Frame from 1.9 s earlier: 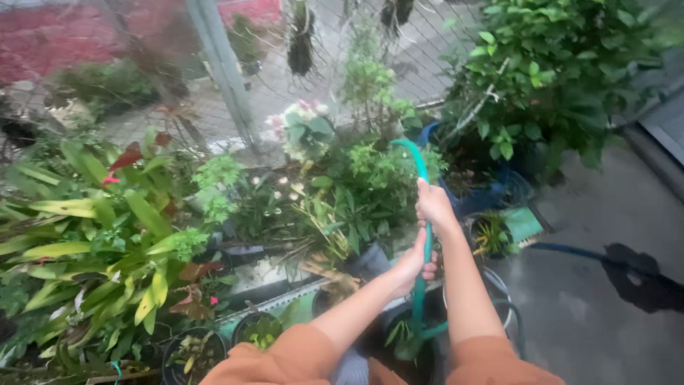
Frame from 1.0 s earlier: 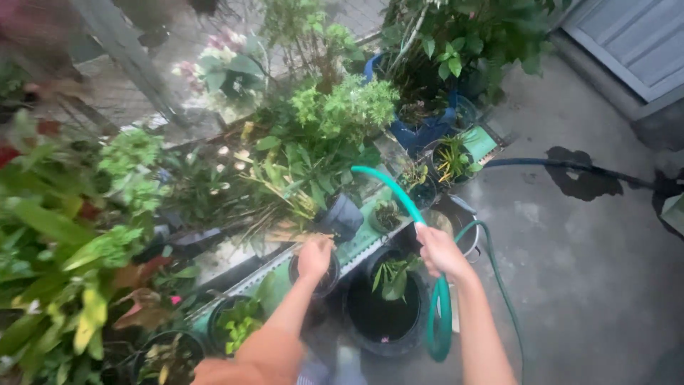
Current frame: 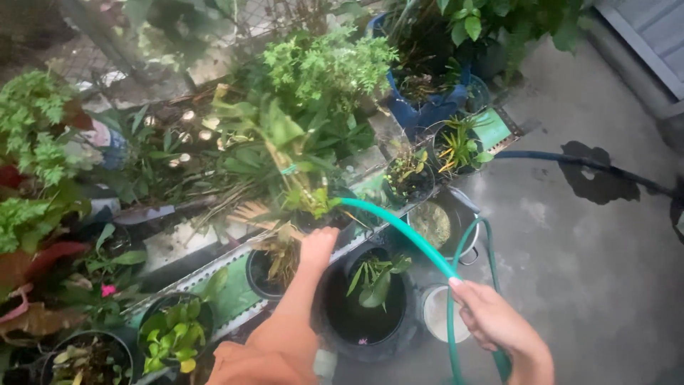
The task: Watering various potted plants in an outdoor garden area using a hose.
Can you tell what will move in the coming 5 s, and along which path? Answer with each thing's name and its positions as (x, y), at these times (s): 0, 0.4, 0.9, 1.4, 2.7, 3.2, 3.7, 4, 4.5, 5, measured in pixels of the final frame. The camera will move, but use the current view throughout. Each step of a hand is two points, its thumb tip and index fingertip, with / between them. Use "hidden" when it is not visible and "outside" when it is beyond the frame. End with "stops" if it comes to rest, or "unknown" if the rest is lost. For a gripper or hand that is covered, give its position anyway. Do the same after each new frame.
green garden hose: (444, 267) (436, 276) (396, 302) (314, 348) outside outside outside outside outside outside
leafy plant in dark plastic pot: (318, 210) (332, 229) (306, 235) (328, 249) stops
left hand: (327, 239)/(331, 236) (329, 268)/(332, 265) (292, 281)/(298, 273) outside outside outside outside outside outside outside
right hand: (457, 282)/(463, 306) (462, 319)/(465, 343) (420, 340)/(426, 363) outside outside outside outside outside outside outside

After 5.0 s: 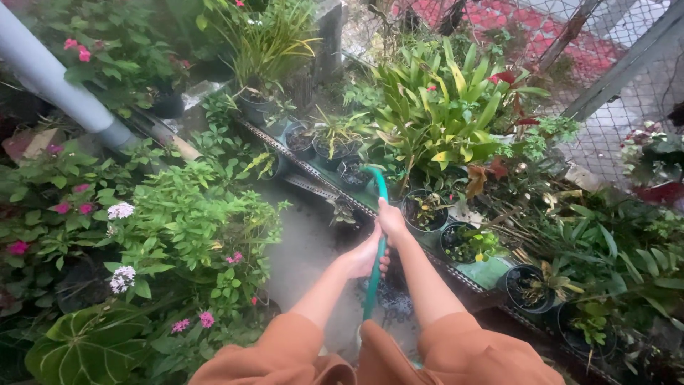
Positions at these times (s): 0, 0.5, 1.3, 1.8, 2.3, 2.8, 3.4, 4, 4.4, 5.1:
green garden hose: (382, 242) (384, 248) (376, 274) (367, 275) (364, 275) (356, 251) (358, 219) (386, 198) (391, 193) (390, 193)
left hand: (377, 221)/(385, 253) (382, 230)/(389, 261) (371, 254)/(382, 282) (362, 256)/(371, 285) (358, 257)/(369, 284) (349, 233)/(358, 266) (351, 197)/(364, 227) (379, 176)/(393, 205) (386, 169)/(401, 198) (385, 168)/(400, 196)
right hand: (382, 198)/(376, 214) (386, 206)/(380, 222) (373, 231)/(369, 248) (367, 232)/(362, 248) (363, 233)/(360, 250) (359, 204)/(355, 221) (355, 174)/(356, 192) (372, 158)/(372, 177) stops

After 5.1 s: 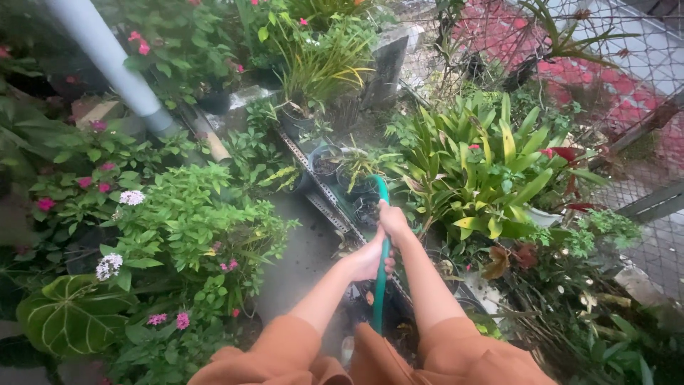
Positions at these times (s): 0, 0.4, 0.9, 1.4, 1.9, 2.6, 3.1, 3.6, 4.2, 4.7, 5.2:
green garden hose: (385, 246) (386, 246) (390, 243) (390, 243) (383, 240) (374, 237) (370, 237) (376, 238) (378, 230) (378, 234) (378, 237)
left hand: (382, 222)/(390, 254) (384, 222)/(392, 252) (388, 221)/(397, 251) (386, 220)/(396, 253) (380, 219)/(390, 249) (368, 217)/(377, 248) (364, 216)/(371, 249) (370, 217)/(379, 247) stops
right hand: (382, 200)/(378, 218) (383, 200)/(380, 218) (386, 199)/(383, 218) (384, 199)/(380, 218) (378, 196)/(375, 215) (369, 195)/(366, 214) (366, 195)/(364, 213) (375, 195)/(370, 213) stops

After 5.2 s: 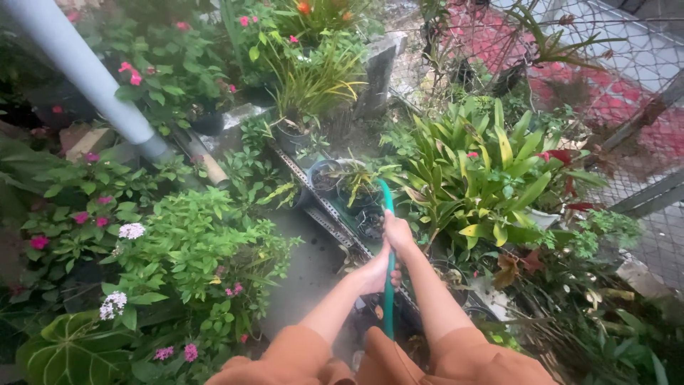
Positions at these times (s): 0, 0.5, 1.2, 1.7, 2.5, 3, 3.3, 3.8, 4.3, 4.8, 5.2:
green garden hose: (391, 255) (394, 255) (373, 250) (364, 254) (376, 256) (364, 258) (365, 258) (370, 258) (363, 257) (373, 253) (363, 253)
left hand: (387, 235)/(397, 262) (390, 236)/(399, 266) (368, 237)/(379, 266) (357, 240)/(371, 269) (368, 241)/(382, 272) (356, 243)/(370, 273) (357, 243)/(373, 270) (363, 242)/(377, 272) (356, 245)/(369, 275) (367, 240)/(379, 272) (357, 241)/(370, 272)
right hand: (387, 210)/(382, 229) (391, 211)/(387, 231) (366, 208)/(363, 227) (351, 212)/(352, 230) (366, 213)/(365, 231) (351, 217)/(351, 235) (354, 217)/(353, 235) (358, 215)/(358, 234) (352, 216)/(351, 236) (364, 213)/(363, 231) (354, 213)/(354, 232)

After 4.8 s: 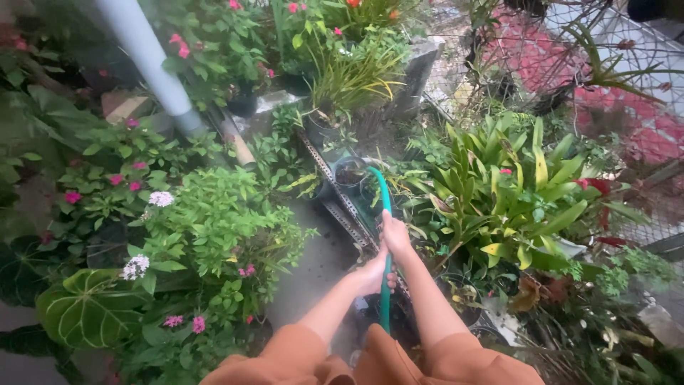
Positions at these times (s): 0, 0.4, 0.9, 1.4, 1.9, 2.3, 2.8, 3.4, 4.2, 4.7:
green garden hose: (388, 251) (379, 250) (380, 249) (378, 242) (378, 235) (376, 234) (377, 237) (384, 241) (382, 244) (361, 226)
left hand: (384, 238)/(392, 270) (374, 237)/(383, 269) (377, 237)/(384, 268) (373, 229)/(385, 257) (372, 219)/(382, 250) (371, 220)/(381, 248) (371, 222)/(382, 249) (380, 226)/(389, 255) (377, 232)/(385, 262) (355, 210)/(363, 243)
right hand: (385, 211)/(381, 229) (375, 210)/(371, 228) (378, 208)/(374, 226) (374, 202)/(370, 219) (374, 193)/(371, 211) (371, 194)/(368, 212) (370, 198)/(367, 216) (384, 199)/(378, 218) (379, 204)/(375, 222) (360, 186)/(356, 204)

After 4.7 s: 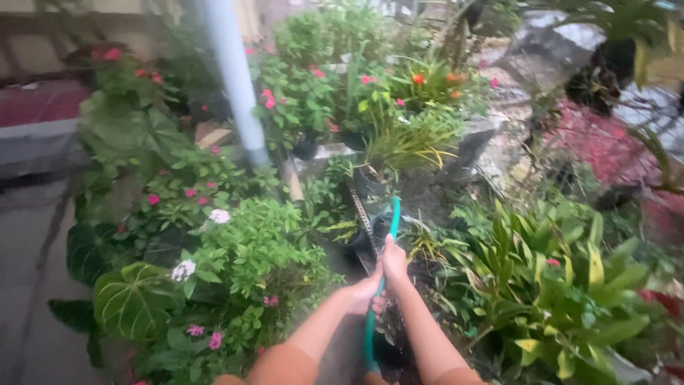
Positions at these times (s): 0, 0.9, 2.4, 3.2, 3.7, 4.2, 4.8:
green garden hose: (383, 276) (342, 229) (384, 230) (384, 232) (381, 229) (380, 232) (387, 235)
left hand: (379, 258)/(381, 293) (346, 199)/(343, 228) (384, 211)/(386, 235) (384, 213)/(386, 235) (381, 210)/(382, 234) (380, 212)/(382, 235) (387, 214)/(388, 239)
right hand: (389, 236)/(381, 252) (361, 184)/(352, 199) (390, 195)/(384, 207) (389, 196)/(384, 208) (386, 193)/(381, 206) (384, 196)/(378, 208) (392, 200)/(387, 212)

